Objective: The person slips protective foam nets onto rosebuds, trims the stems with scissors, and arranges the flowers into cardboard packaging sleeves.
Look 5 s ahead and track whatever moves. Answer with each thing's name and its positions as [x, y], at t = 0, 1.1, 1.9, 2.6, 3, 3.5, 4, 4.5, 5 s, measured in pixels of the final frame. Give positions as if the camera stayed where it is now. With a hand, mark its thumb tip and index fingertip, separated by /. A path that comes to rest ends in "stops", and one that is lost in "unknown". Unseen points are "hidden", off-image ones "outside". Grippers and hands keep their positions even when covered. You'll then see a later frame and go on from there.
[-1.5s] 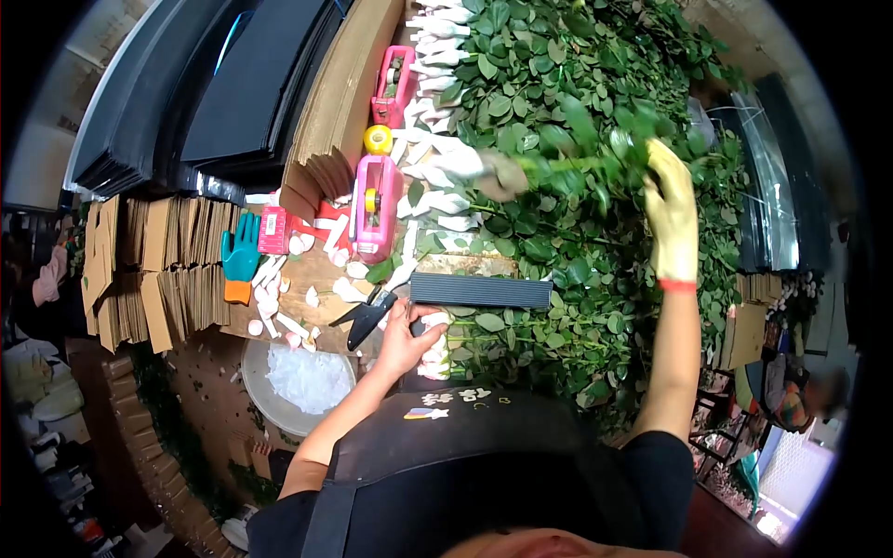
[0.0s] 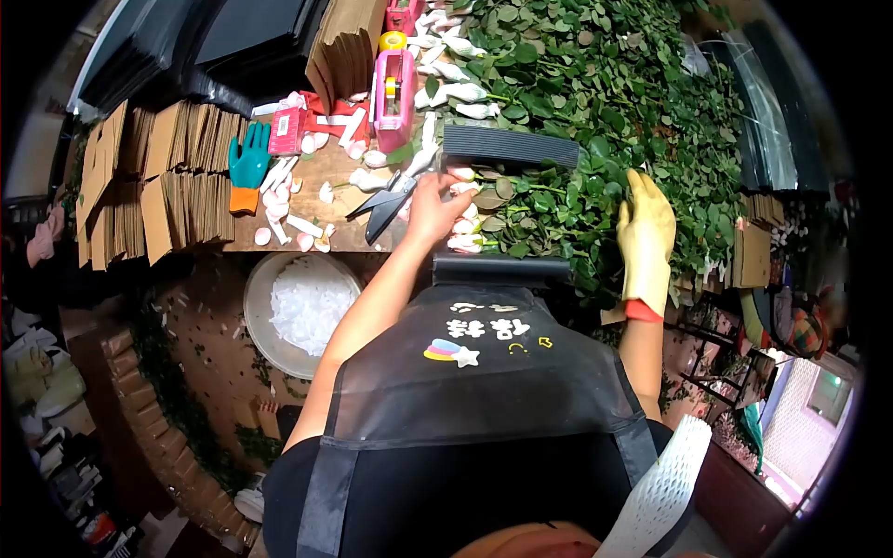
black corrugated sheet: [500, 269] [500, 269] [507, 203] [493, 228] [479, 232] [527, 188] [532, 189] stops
black scissors: [384, 205] [384, 205] [384, 205] [384, 205] [384, 205] [384, 205] [384, 205] [408, 232] hidden
left hand: [470, 194]/[459, 184] [469, 196]/[456, 190] [448, 198]/[449, 180] [492, 229]/[505, 179] [496, 241]/[509, 186] [502, 223]/[511, 183] [497, 220]/[508, 185] [500, 228]/[510, 185] [499, 228]/[510, 186]
right hand: [622, 198]/[627, 174] [535, 195]/[534, 184] [521, 266]/[513, 248] [500, 229]/[511, 212] [469, 238]/[474, 223] [347, 199]/[342, 188] [374, 204]/[359, 190] [366, 185]/[349, 172] [333, 166]/[323, 147]

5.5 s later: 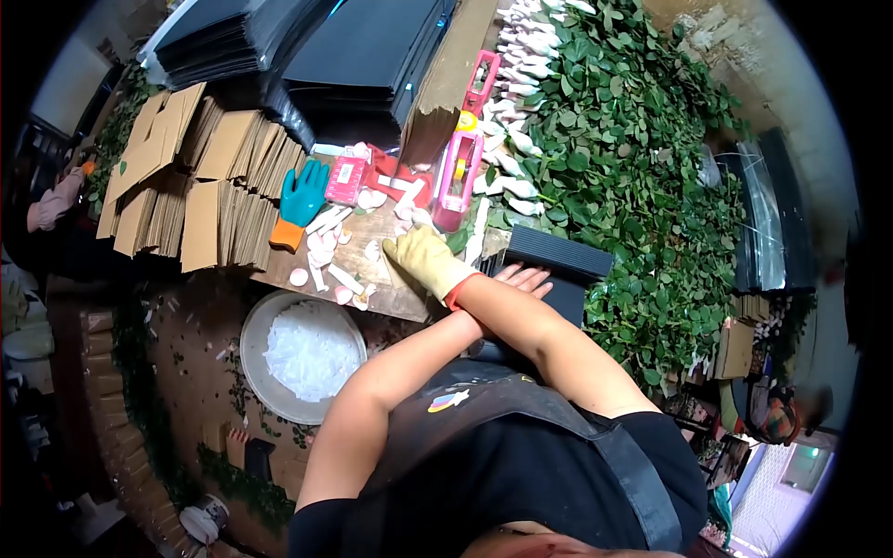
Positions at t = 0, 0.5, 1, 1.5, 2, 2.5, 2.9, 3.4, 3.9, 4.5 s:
black corrugated sheet: [562, 297] [536, 323] [559, 305] stops
small brown cardboard piece: [407, 271] [488, 267] [529, 303] [535, 297] [535, 294] [536, 280] stops
leafy rose stem: hidden hidden hidden hidden [610, 122] [609, 344] [569, 350] stops
leafy rose stem: hidden hidden hidden hidden hidden hidden hidden hidden [616, 36] [585, 185]
white foam net: hidden hidden hidden hidden [567, 68] [530, 318] [509, 331] stops
left hand: [532, 310]/[551, 283] [536, 330]/[548, 284] [508, 313]/[522, 289] [519, 318]/[524, 308] [518, 314]/[522, 305] [513, 339]/[530, 298] [504, 339]/[511, 320] [486, 340]/[499, 324] [491, 336]/[499, 320] [490, 340]/[502, 332]
right hand: [406, 251]/[398, 243] [515, 260]/[510, 247] [544, 296]/[546, 303] [609, 224]/[594, 230] [644, 150]/[641, 136] [631, 350]/[628, 352] [621, 358]/[615, 336] [661, 80]/[677, 49] [654, 64]/[651, 56] [614, 212]/[616, 195]

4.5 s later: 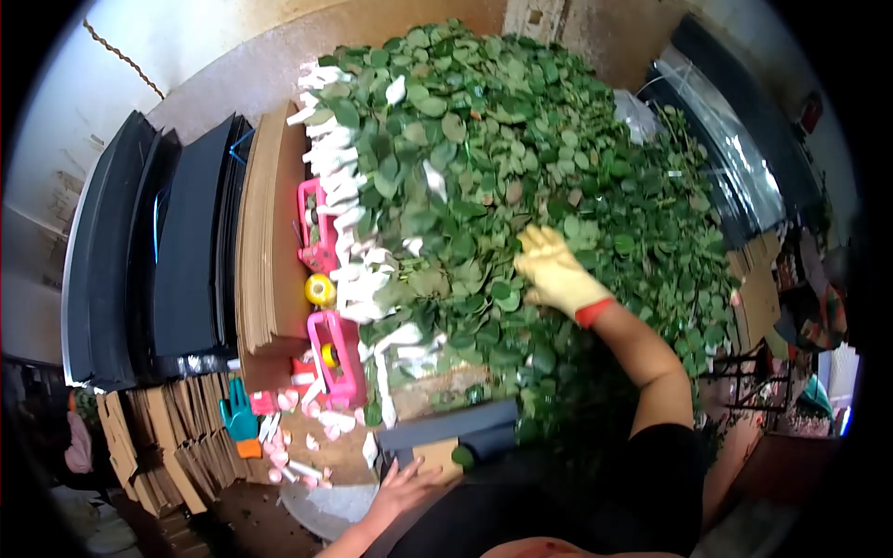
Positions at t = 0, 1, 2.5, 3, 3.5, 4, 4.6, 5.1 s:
leafy rose stem: [481, 272] [507, 487] [518, 469] stops
leafy rose stem: hidden hidden hidden hidden hidden [543, 232] [513, 344] [526, 439]
white foam net: hidden hidden hidden hidden hidden [483, 197] [402, 369] [423, 455]
white foam net: [363, 290] [368, 495] hidden hidden hidden hidden hidden [434, 479]
left hand: [427, 501]/[438, 488] [436, 501]/[437, 484] [439, 487]/[434, 460] [440, 476]/[434, 463] [442, 475]/[437, 467] [439, 474]/[437, 468] [440, 474]/[438, 468] [439, 470]/[420, 449]
right hand: [526, 291]/[521, 267] [629, 426]/[596, 431] [590, 434]/[572, 428] [502, 339]/[497, 319] [516, 259]/[512, 239] [565, 261]/[561, 246] [606, 360]/[579, 341] [579, 438]/[565, 430]

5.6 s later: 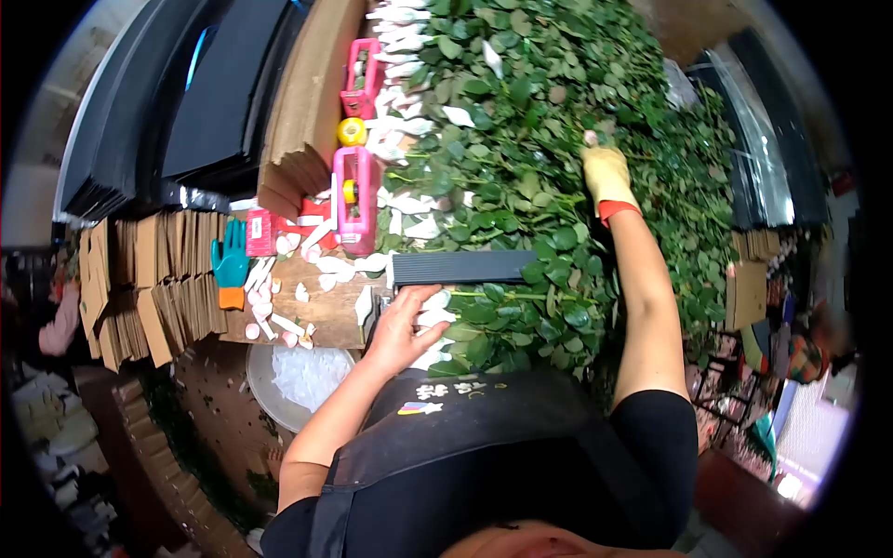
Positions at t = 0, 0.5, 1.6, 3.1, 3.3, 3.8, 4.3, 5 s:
leafy rose stem: [530, 296] [530, 296] [530, 296] [523, 281] [526, 286] [513, 291] [490, 309] [490, 309]
leafy rose stem: [544, 133] [565, 119] hidden hidden hidden hidden hidden hidden
white foam net: [434, 300] [434, 300] [434, 300] [419, 300] [416, 304] [399, 323] [374, 348] hidden
left hand: [445, 326]/[438, 289] [445, 326]/[436, 288] [444, 320]/[437, 287] [416, 305]/[402, 305] [411, 311]/[398, 314] [416, 323]/[399, 319] [394, 343]/[377, 332] [425, 332]/[422, 341]
right hand: [592, 152]/[596, 143] [654, 149]/[621, 116] [482, 378]/[481, 347] [469, 299]/[484, 289] [469, 298]/[484, 289] [459, 315]/[483, 292] [453, 339]/[461, 322] [458, 336]/[476, 334]

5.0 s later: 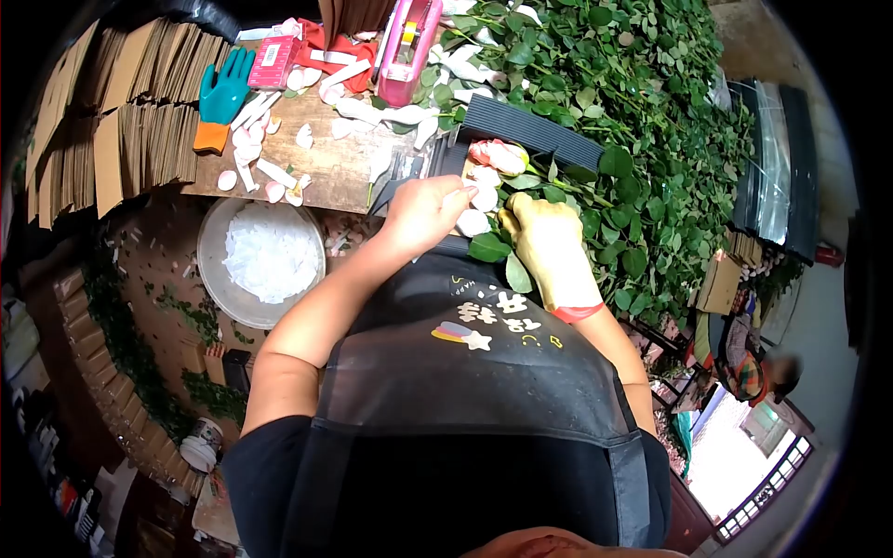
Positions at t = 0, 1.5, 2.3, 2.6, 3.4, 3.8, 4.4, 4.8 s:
leafy rose stem: hidden hidden hidden [537, 196] [570, 221] [572, 229] [742, 348] [731, 334]
white foam net: [480, 176] [419, 265] hidden hidden hidden hidden hidden hidden
left hand: [476, 193]/[462, 207] [472, 221]/[447, 222] [343, 216]/[333, 224] [481, 196]/[472, 166] [541, 216]/[544, 200] [529, 222]/[559, 189] [498, 193]/[509, 177] [493, 193]/[512, 168]
right hand: [502, 211]/[522, 214] [493, 235]/[509, 224] [518, 202]/[529, 188] [516, 191]/[520, 176] [536, 222]/[534, 197] [539, 224]/[530, 209] [778, 440]/[789, 422] [788, 439]/[797, 428]

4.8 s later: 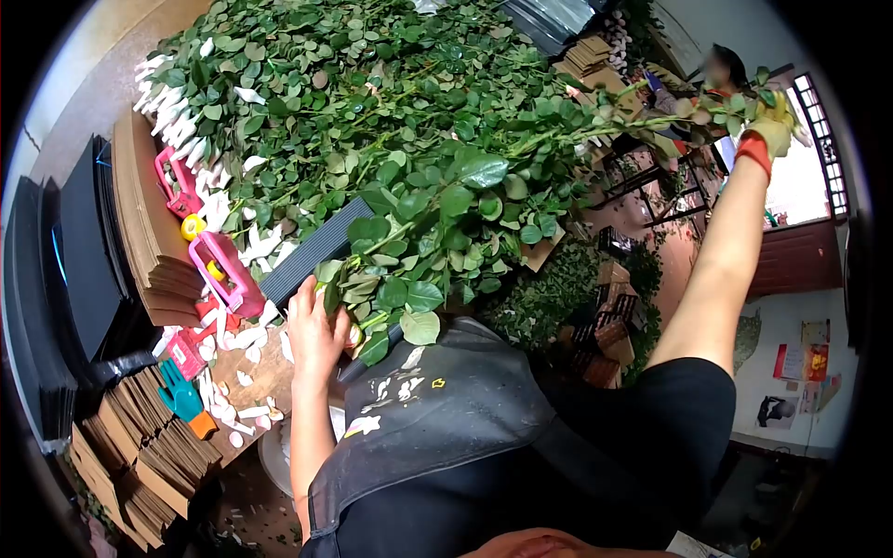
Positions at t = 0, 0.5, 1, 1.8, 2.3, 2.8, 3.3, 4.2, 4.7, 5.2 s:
leafy rose stem: [649, 123] [703, 24] hidden hidden hidden hidden hidden hidden hidden hidden
leafy rose stem: hidden hidden hidden [262, 88] [378, 239] [376, 298] [374, 227] [340, 264] [392, 290] [395, 298]
white foam net: hidden hidden hidden hidden [300, 321] [322, 365] [326, 473] hidden hidden hidden
left hand: [338, 311]/[327, 287] [345, 316]/[332, 297] [326, 304]/[317, 286] [325, 306]/[314, 282] [246, 339]/[271, 325] [282, 360]/[305, 363] [326, 468]/[316, 482] [316, 343]/[302, 337] [374, 328]/[345, 294] [373, 327]/[355, 306]
right hand: [785, 114]/[778, 97] [694, 25]/[693, 2] [309, 153]/[306, 146] [327, 59]/[320, 55] [465, 174]/[424, 166] [469, 202]/[426, 206] [470, 183]/[430, 177] [316, 292]/[308, 264] [379, 310]/[359, 289] [384, 321]/[351, 296]

